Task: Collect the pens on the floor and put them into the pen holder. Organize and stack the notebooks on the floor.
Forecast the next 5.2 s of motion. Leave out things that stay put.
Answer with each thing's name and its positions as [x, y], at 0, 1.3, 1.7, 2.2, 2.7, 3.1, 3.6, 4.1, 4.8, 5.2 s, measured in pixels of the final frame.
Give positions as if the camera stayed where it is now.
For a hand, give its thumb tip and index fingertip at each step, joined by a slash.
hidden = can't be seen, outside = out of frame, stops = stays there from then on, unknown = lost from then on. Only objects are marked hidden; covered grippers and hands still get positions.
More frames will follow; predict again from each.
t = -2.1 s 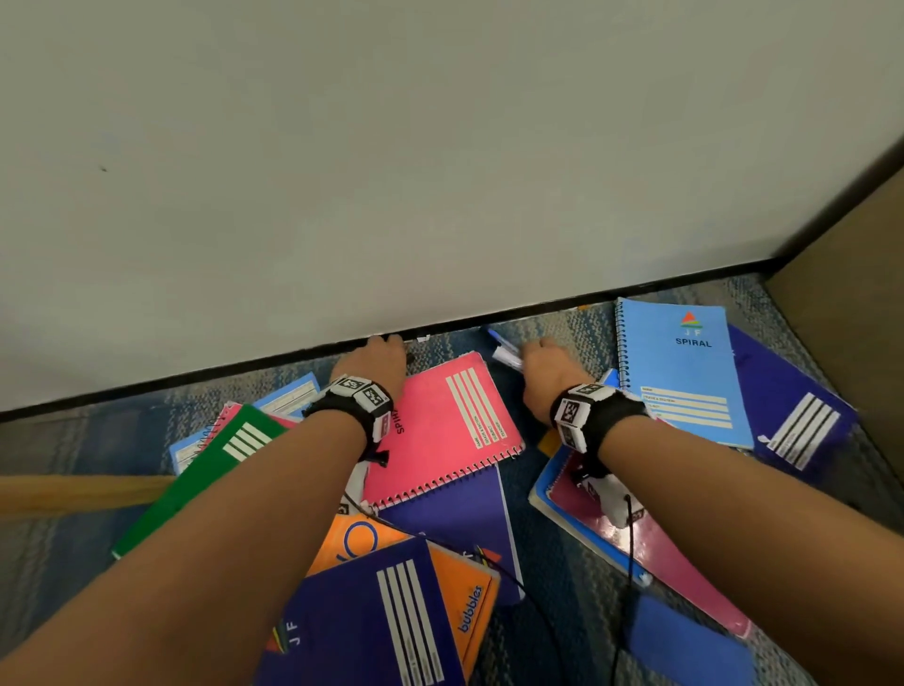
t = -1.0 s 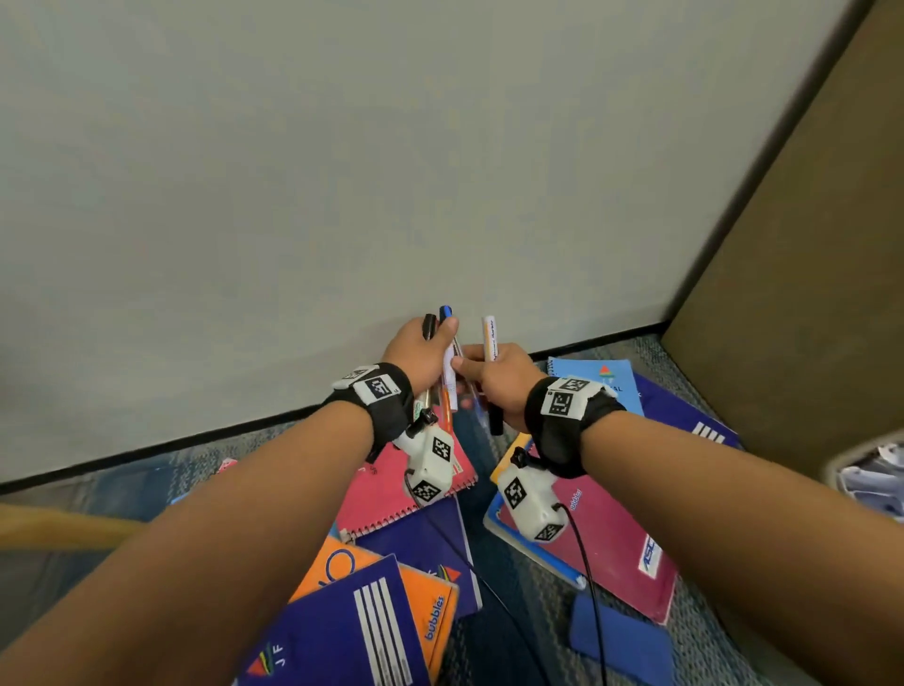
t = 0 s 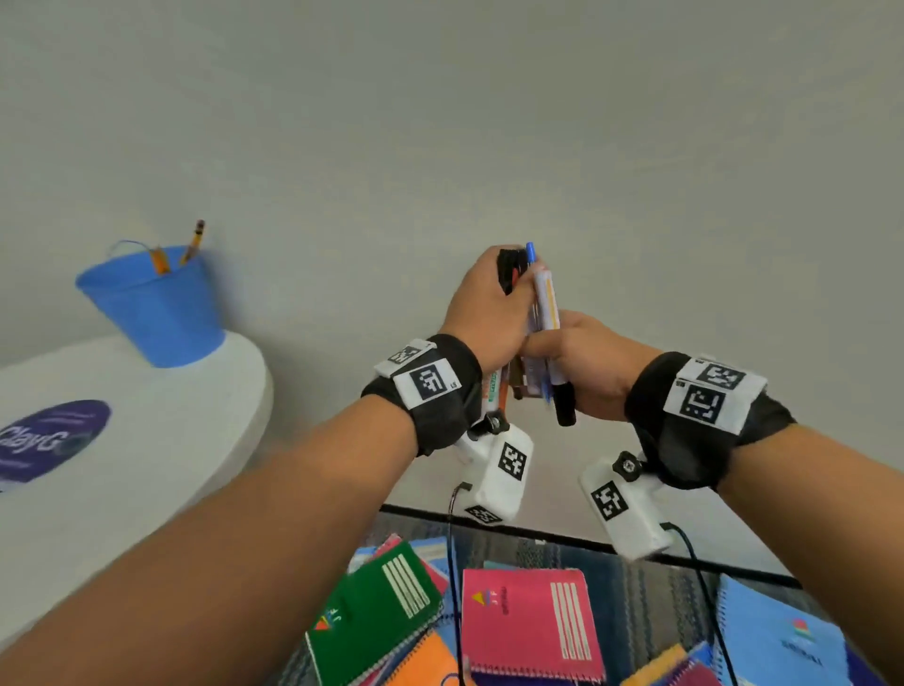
bunch of pens and markers: [531, 332] [85, 140] [78, 192] [119, 270] hidden hidden hidden hidden hidden hidden
maroon steno notebook: [695, 676] [695, 676] [695, 676] [695, 676] [695, 676] [695, 676] [695, 676] outside outside outside
left hand: [533, 260]/[533, 263] [77, 67]/[49, 26] [72, 131]/[53, 102] [118, 185]/[114, 175] [136, 125]/[154, 133] [409, 198]/[412, 211] [543, 592]/[536, 587] [501, 649]/[537, 636] [491, 643]/[456, 589] [492, 600]/[491, 548]
right hand: [516, 358]/[503, 345] [61, 170]/[105, 193] [69, 217]/[98, 230] [98, 240]/[121, 245] [137, 157]/[148, 162] [406, 239]/[415, 243] [658, 618]/[664, 629] outside outside outside

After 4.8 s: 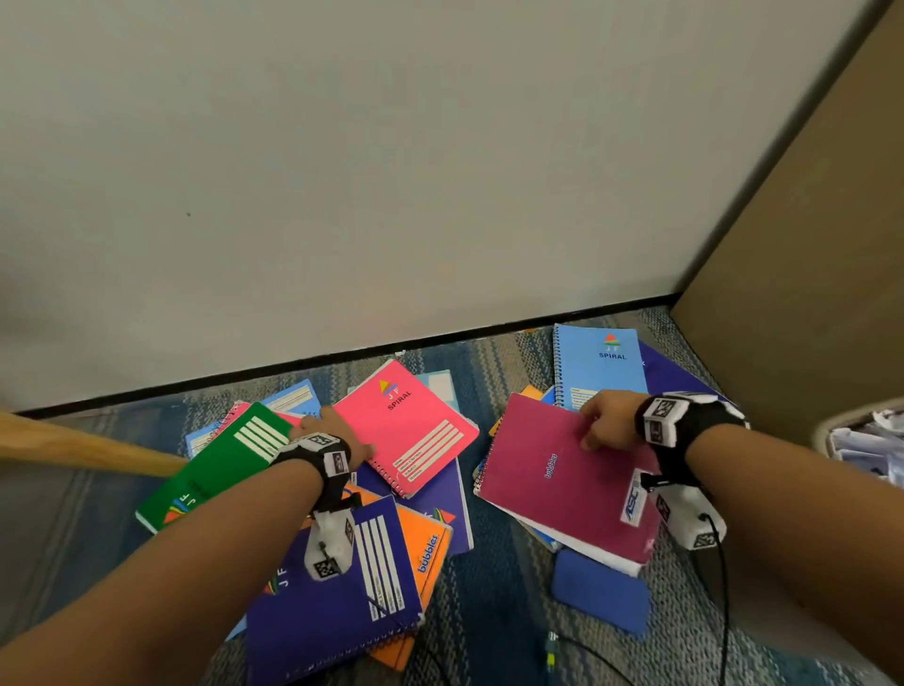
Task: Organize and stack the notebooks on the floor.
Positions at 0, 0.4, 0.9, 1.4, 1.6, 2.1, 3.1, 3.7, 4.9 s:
maroon steno notebook: [569, 477] [572, 432] [507, 419] [488, 360] [469, 430] [478, 468] [477, 451] [466, 421] hidden
orange steno notebook: [393, 552] [393, 552] [393, 552] [393, 552] [393, 552] [393, 552] [374, 544] [287, 486] [518, 398]
pink spiral notebook: [404, 426] [404, 417] [422, 446] [396, 437] [377, 431] [377, 431] [377, 431] [377, 431] [392, 434]
left hand: [376, 451]/[329, 422] [364, 413]/[351, 368] [391, 414]/[378, 403] [421, 384]/[419, 403] [454, 394]/[457, 406] [314, 476]/[309, 488] [321, 494]/[310, 469] [340, 382]/[344, 388] [368, 464]/[384, 422]
right hand: [582, 445]/[584, 433] [590, 399]/[600, 391] [497, 385]/[513, 376] [483, 389]/[491, 369] [440, 426]/[443, 417] [502, 446]/[503, 444] [511, 425]/[506, 411] [511, 407]/[475, 382] [542, 389]/[551, 373]

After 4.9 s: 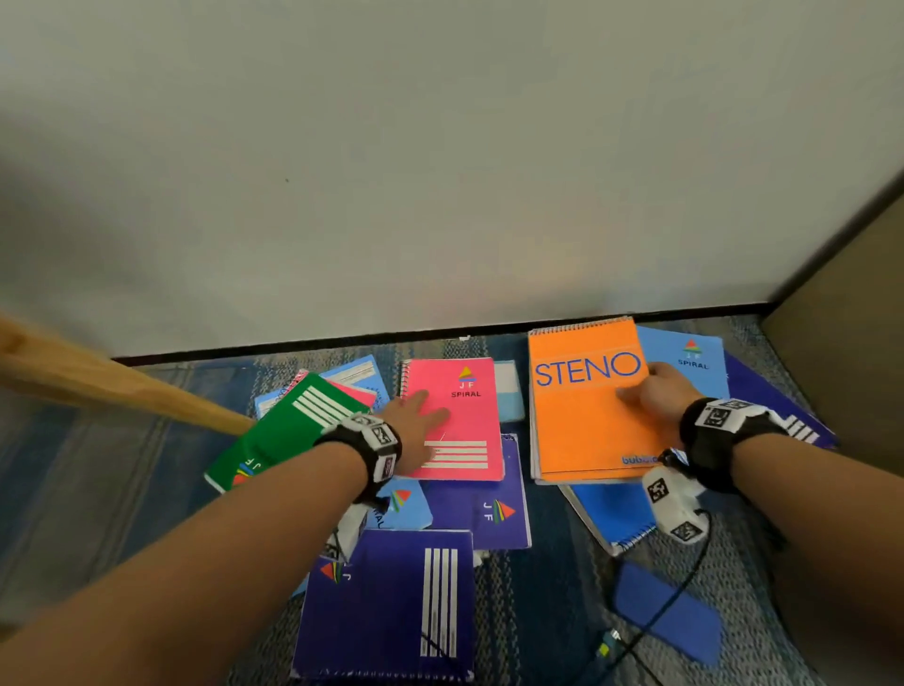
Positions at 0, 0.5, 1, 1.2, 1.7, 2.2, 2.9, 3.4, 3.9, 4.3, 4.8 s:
orange steno notebook: [596, 399] [577, 418] [581, 408] stops
pink spiral notebook: [452, 419] [448, 437] [470, 419] [493, 403] [501, 375] [486, 441] [491, 428] [491, 439] [534, 447] hidden hidden
green spiral notebook: [287, 431] [287, 431] [287, 431] [298, 429] [353, 406] [414, 462] hidden hidden hidden hidden hidden
pink spiral notebook: [304, 382] [304, 382] [304, 382] [304, 382] [304, 382] [304, 382] [307, 440] [348, 437] [469, 436] [488, 452] [485, 452]
light blue spiral notebook: [388, 498] [388, 498] [388, 498] [388, 498] [388, 498] [388, 498] [388, 498] [388, 498] [388, 498] [347, 456] [350, 461]
left hand: [430, 447]/[447, 407] [409, 442]/[386, 411] [422, 417]/[418, 401] [342, 453]/[317, 412] [347, 434]/[370, 413] [386, 450]/[390, 421] [317, 466]/[294, 452] [314, 432]/[302, 431] [424, 432]/[423, 431] [352, 436]/[350, 417] [351, 460]/[355, 443]
right hand: [619, 391]/[627, 375] [593, 399]/[627, 381] [495, 426]/[500, 421] [506, 397]/[507, 389] [525, 370]/[515, 363] [511, 429]/[505, 432] [520, 415]/[516, 400] [515, 432]/[524, 412] [524, 376]/[488, 415] [507, 444]/[523, 423] [504, 442]/[519, 422]

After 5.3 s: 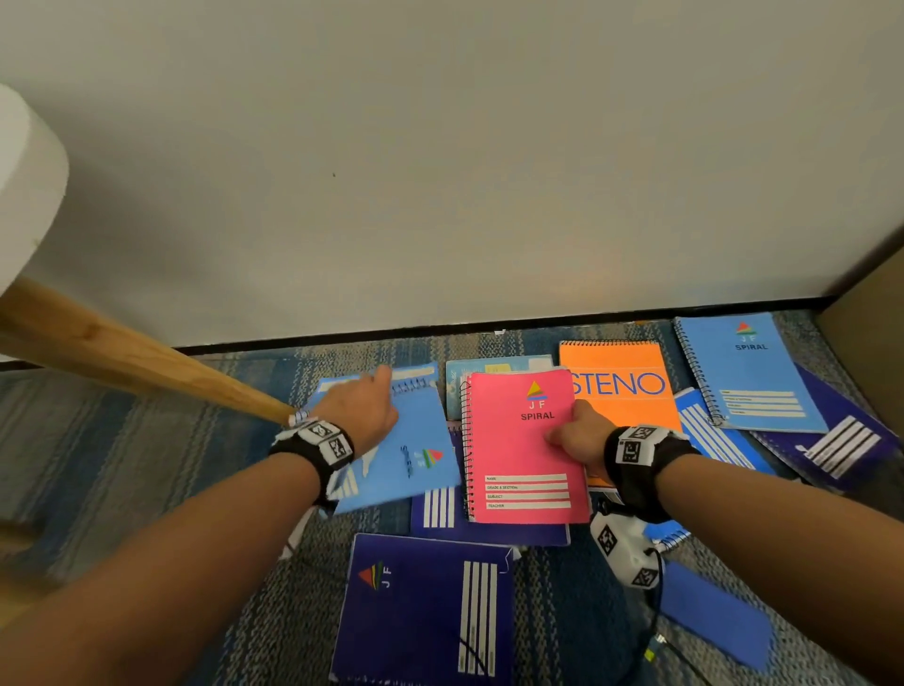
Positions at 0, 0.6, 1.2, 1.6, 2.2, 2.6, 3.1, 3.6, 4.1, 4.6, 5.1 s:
pink spiral notebook: [524, 447] [524, 509] [510, 526] [476, 551] [493, 542] stops
light blue spiral notebook: [395, 441] [521, 423] [503, 437] [462, 460] [518, 470] stops
white paper scrap: hidden hidden [379, 450] [379, 450] [388, 448] [506, 400] [819, 272] hidden hidden hidden hidden
left hand: [388, 395]/[385, 381] [470, 407]/[456, 400] [385, 420]/[376, 429] [357, 447]/[354, 444] [371, 449]/[368, 449] [380, 428]/[377, 424] [776, 281]/[793, 280] outside outside [576, 447]/[604, 418] [560, 416]/[563, 410]
right hand: [544, 435]/[556, 418] [558, 378]/[522, 415] [525, 449]/[531, 432] [499, 464]/[500, 458] [560, 397]/[572, 393] [594, 392]/[603, 399] [808, 465]/[848, 481] outside outside [751, 473]/[779, 460] [790, 494]/[780, 499]

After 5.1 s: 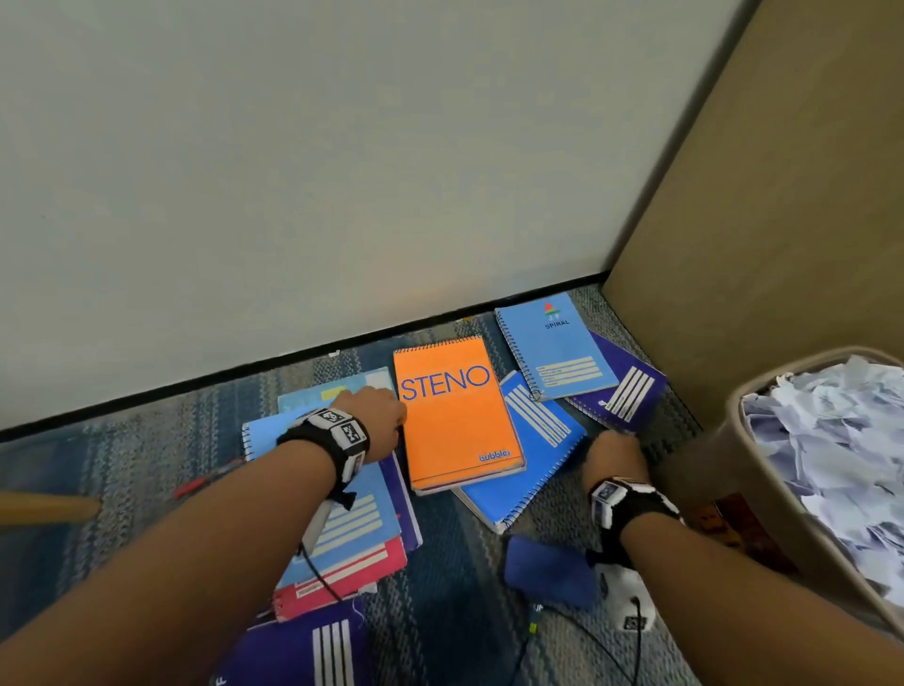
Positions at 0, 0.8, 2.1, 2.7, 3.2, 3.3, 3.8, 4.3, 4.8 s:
pink spiral notebook: [342, 579] [342, 579] [344, 576] [317, 500] hidden hidden hidden hidden hidden
light blue spiral notebook: [332, 502] [332, 502] [316, 488] [300, 421] [312, 429] [321, 415] [379, 453] [379, 455] [421, 477]
purple spiral notebook: [401, 506] [401, 506] [401, 506] [401, 506] [401, 506] [401, 506] [321, 552] [262, 387] [370, 409]
left hand: [393, 428]/[399, 420] [356, 387]/[350, 382] [291, 491]/[271, 493] [280, 441]/[275, 398] [289, 437]/[275, 390] [296, 422]/[277, 382] [298, 510]/[292, 472] [225, 407]/[231, 391] [351, 452]/[330, 403]
right hand: [592, 446]/[588, 451] [889, 416]/outside [344, 498]/[359, 481] [333, 443]/[355, 386] [343, 428]/[347, 395] [357, 414]/[357, 383] [415, 437]/[408, 420] [418, 435]/[402, 416] [397, 369]/[376, 385]

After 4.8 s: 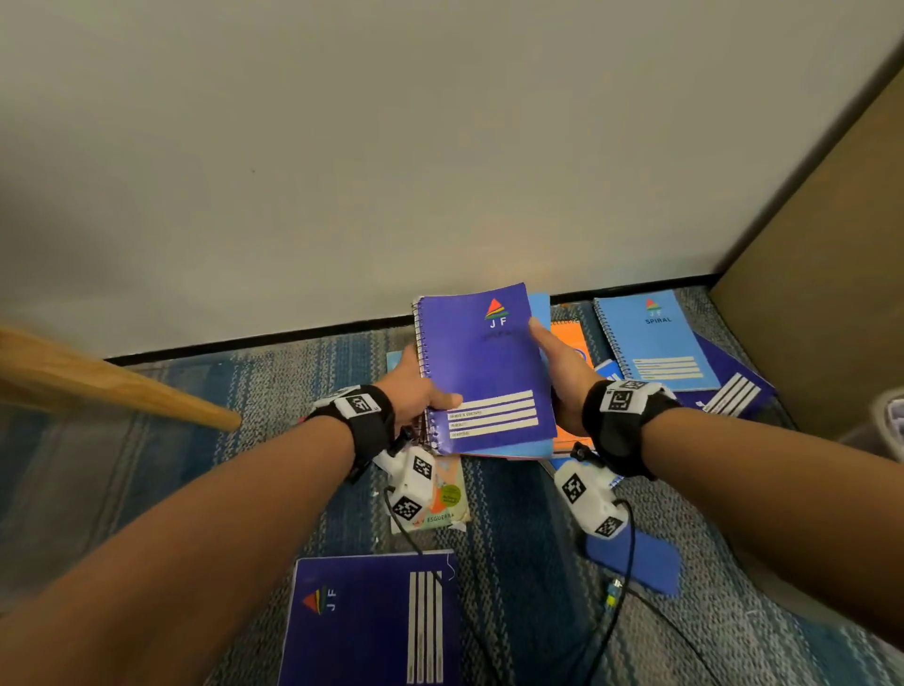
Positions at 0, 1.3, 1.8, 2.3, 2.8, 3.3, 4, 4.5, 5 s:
orange steno notebook: [571, 361] [571, 361] [571, 361] [571, 361] [571, 361] [571, 361] [571, 361] [552, 388] [537, 407]
purple spiral notebook: [484, 369] [288, 453] [317, 491] [314, 489] [264, 523] hidden hidden hidden hidden
purple spiral notebook: [371, 622] [371, 622] [356, 635] [370, 634] [274, 493] [249, 506] [269, 466] stops
left hand: [464, 405]/[444, 361] [229, 465]/[224, 433] [255, 490]/[218, 460] [241, 495]/[237, 468] [233, 484]/[236, 493] [249, 487]/[236, 478] [311, 414]/[303, 404] [454, 363]/[438, 363] [496, 417]/[484, 424]
right hand: [517, 334]/[494, 348] [292, 435]/[308, 416] [334, 588]/[365, 529] [392, 614]/[383, 547] [316, 495]/[342, 475] [292, 523]/[322, 497] [413, 403]/[426, 415] [575, 389]/[601, 398] [560, 431]/[585, 415]

